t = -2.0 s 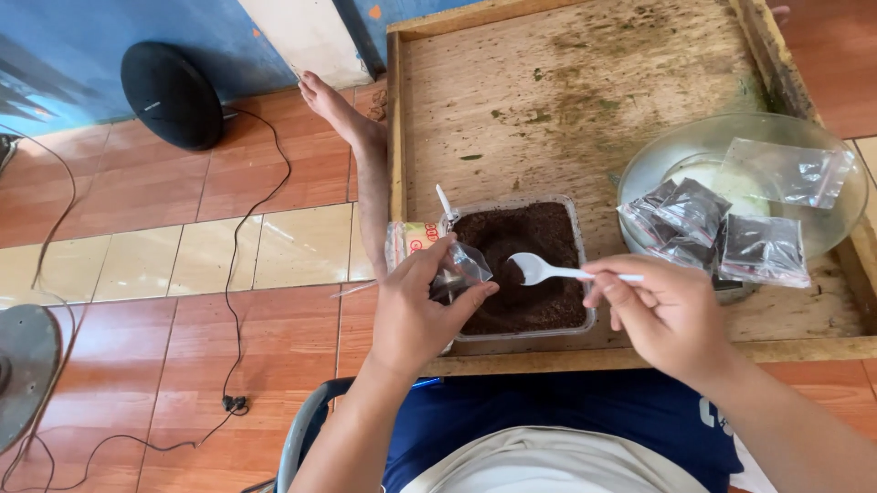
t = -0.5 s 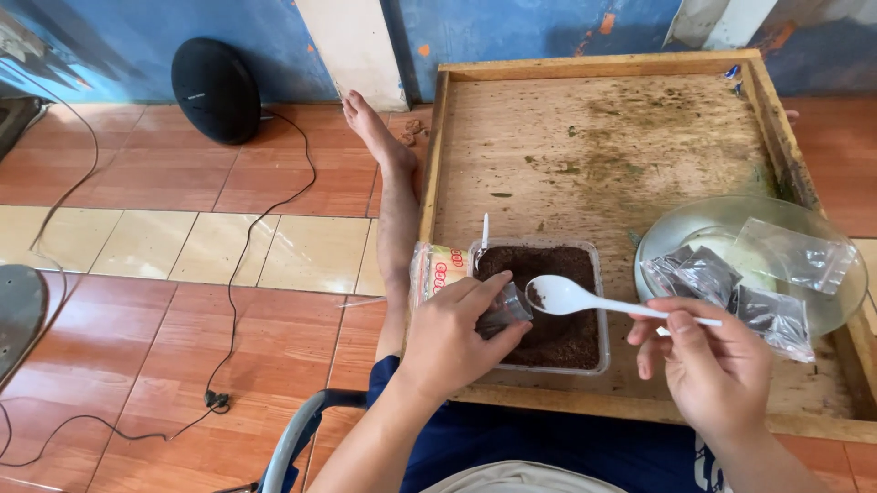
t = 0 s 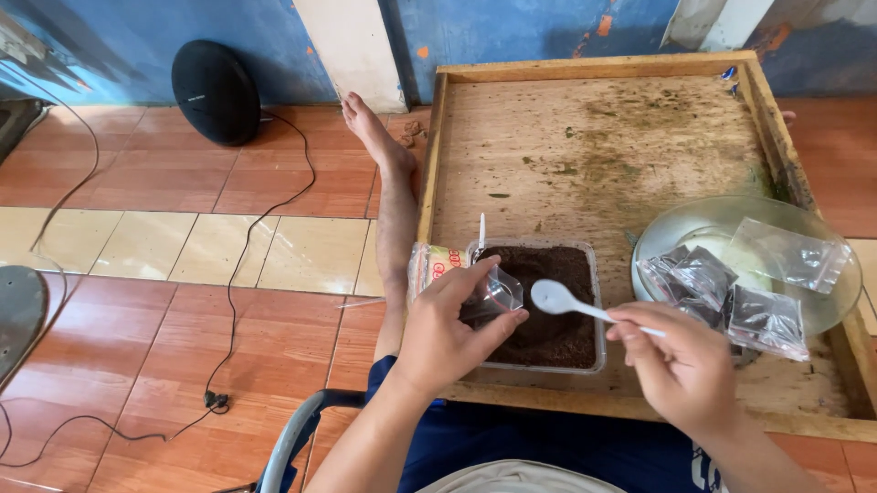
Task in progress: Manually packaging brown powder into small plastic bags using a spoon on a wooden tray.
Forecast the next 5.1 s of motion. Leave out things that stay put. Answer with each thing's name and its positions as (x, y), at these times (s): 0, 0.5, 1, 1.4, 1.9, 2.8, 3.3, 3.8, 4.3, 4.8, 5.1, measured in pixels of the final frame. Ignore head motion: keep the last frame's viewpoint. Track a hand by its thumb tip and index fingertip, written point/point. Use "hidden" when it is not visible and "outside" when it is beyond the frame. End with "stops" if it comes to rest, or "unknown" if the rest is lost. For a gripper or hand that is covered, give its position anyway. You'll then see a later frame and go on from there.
white plastic spoon: (586, 308) (605, 298) (600, 312) (576, 317) (573, 328) (608, 301) (604, 301) (594, 300) (557, 334) (574, 318) (618, 292)
small clear zip bag: (493, 294) (489, 296) (510, 307) (479, 296) (506, 311) (499, 306) (497, 305) (453, 286) (508, 313) (501, 303) (502, 305)
left hand: (522, 315)/(498, 260) (515, 313)/(494, 262) (534, 325)/(513, 268) (512, 317)/(484, 263) (535, 329)/(511, 276) (523, 324)/(497, 271) (527, 324)/(502, 270) (485, 305)/(456, 250) (536, 328)/(513, 273) (526, 322)/(499, 267) (530, 327)/(503, 271)
right hand: (620, 333)/(606, 320) (668, 318)/(648, 304) (661, 344)/(643, 330) (610, 335)/(595, 324) (637, 357)/(615, 348) (671, 329)/(651, 312) (657, 336)/(639, 323) (640, 322)/(624, 307) (626, 365)/(605, 357) (609, 332)/(593, 320) (679, 317)/(661, 302)

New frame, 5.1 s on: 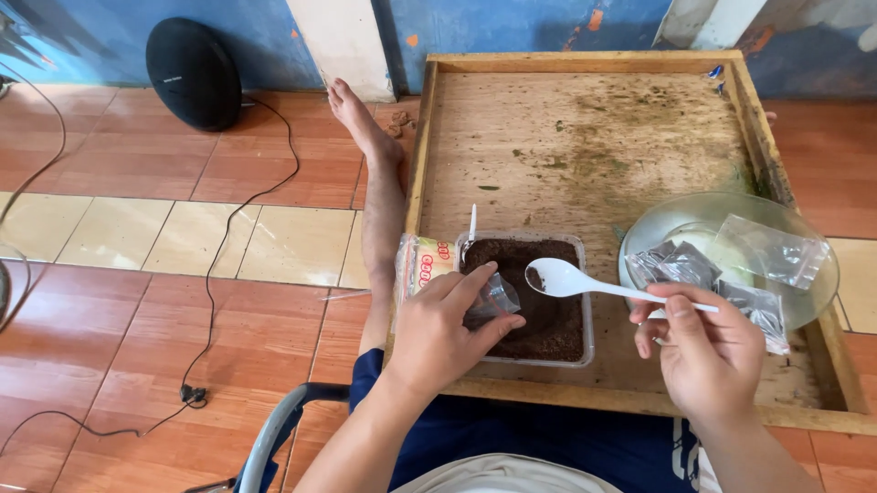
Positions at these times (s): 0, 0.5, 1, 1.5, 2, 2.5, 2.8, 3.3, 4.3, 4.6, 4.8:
white plastic spoon: (607, 288) (605, 295) (599, 292) (601, 298) (594, 297) (568, 322) (567, 313) (606, 294) (598, 285) (568, 314) (605, 290)
right hand: (667, 313)/(649, 298) (653, 323)/(636, 312) (654, 308)/(636, 296) (649, 327)/(632, 315) (643, 310)/(625, 300) (627, 360)/(612, 348) (595, 333)/(585, 324) (669, 311)/(652, 299) (647, 303)/(626, 294) (626, 336)/(604, 328) (661, 314)/(637, 303)

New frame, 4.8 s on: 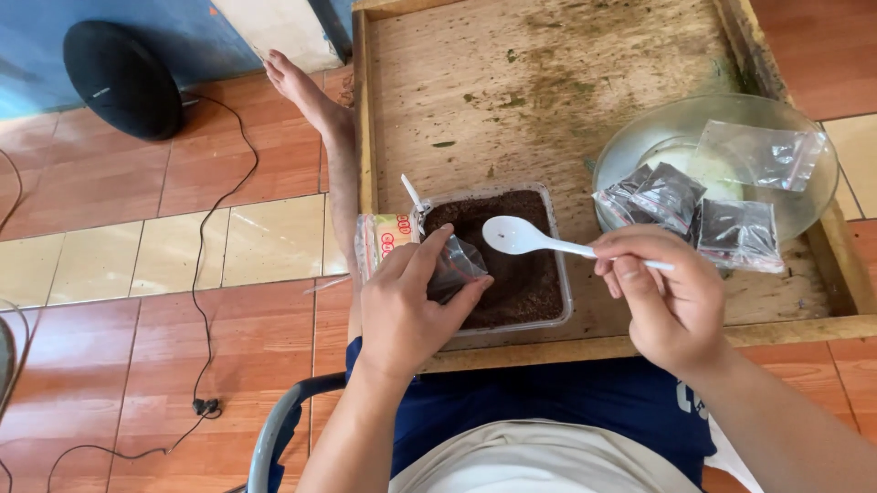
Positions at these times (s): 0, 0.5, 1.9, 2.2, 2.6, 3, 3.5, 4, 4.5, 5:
white plastic spoon: (562, 245) (555, 248) (517, 286) (526, 277) (570, 242) (552, 258) (548, 255) (531, 272) (515, 286) (523, 274)
small clear zip bag: (458, 264) (451, 267) (459, 276) (442, 265) (447, 268) (452, 270) (446, 267) (446, 266) (457, 273) (380, 250)
left hand: (481, 276)/(450, 228) (477, 276)/(439, 230) (487, 284)/(453, 237) (471, 277)/(432, 229) (474, 279)/(438, 236) (480, 281)/(444, 233) (471, 276)/(441, 233) (472, 276)/(441, 232) (485, 284)/(455, 237) (389, 251)/(388, 216)
right hand: (625, 261)/(599, 253) (607, 254)/(585, 249) (577, 305)/(558, 295) (563, 275)/(547, 274) (636, 250)/(614, 242) (610, 277)/(589, 266) (599, 256)/(576, 251) (570, 275)/(551, 271) (577, 303)/(555, 293) (566, 275)/(549, 273)

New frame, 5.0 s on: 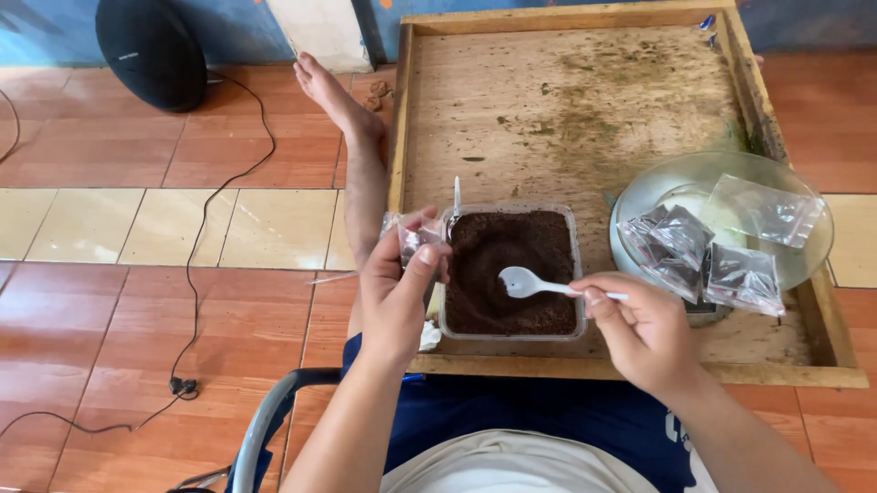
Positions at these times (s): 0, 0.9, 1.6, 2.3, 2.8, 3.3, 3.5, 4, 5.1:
white plastic spoon: (554, 288) (555, 294) (549, 303) (565, 282) (566, 299) (553, 292) (583, 271) (576, 299) (561, 303)
small clear zip bag: (423, 246) (470, 272) (484, 289) (397, 248) (490, 290) (465, 273) (477, 279) (493, 287) (497, 281)
left hand: (434, 248)/(434, 215) (499, 288)/(471, 236) (512, 303)/(486, 247) (420, 251)/(412, 217) (523, 311)/(499, 253) (494, 290)/(462, 231) (502, 299)/(476, 244) (520, 302)/(499, 248) (528, 306)/(505, 245)
right hand: (595, 293)/(578, 289) (594, 302)/(578, 294) (612, 322)/(593, 312) (612, 290)/(593, 278) (638, 319)/(615, 309) (582, 306)/(571, 295) (627, 285)/(609, 275) (630, 325)/(611, 315) (614, 325)/(590, 313)

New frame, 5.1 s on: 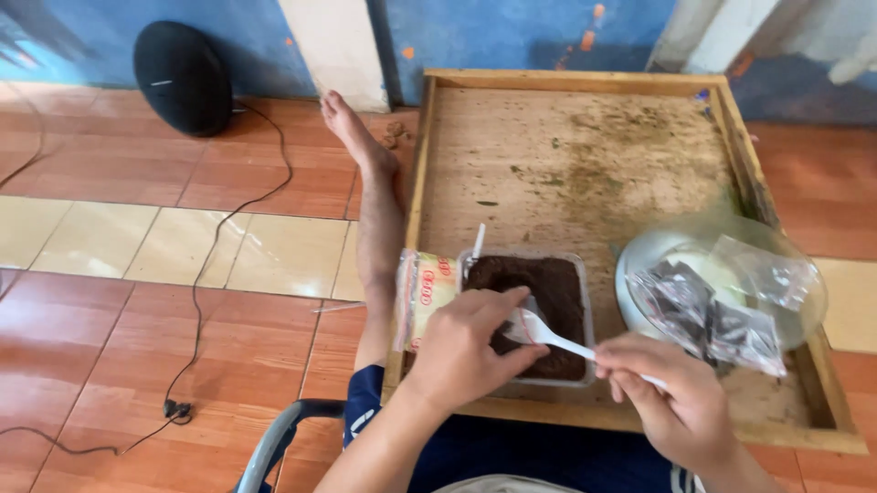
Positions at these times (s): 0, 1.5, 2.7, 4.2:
white plastic spoon: (575, 348) (584, 361) (606, 339) (626, 332)
small clear zip bag: (515, 323) (513, 324) (474, 280) (489, 314)
left hand: (544, 349)/(525, 289) (537, 340)/(520, 286) (485, 286)/(496, 248) (515, 332)/(495, 279)
right hand: (627, 373)/(604, 360) (632, 390)/(617, 377) (645, 380)/(629, 367) (685, 347)/(669, 343)

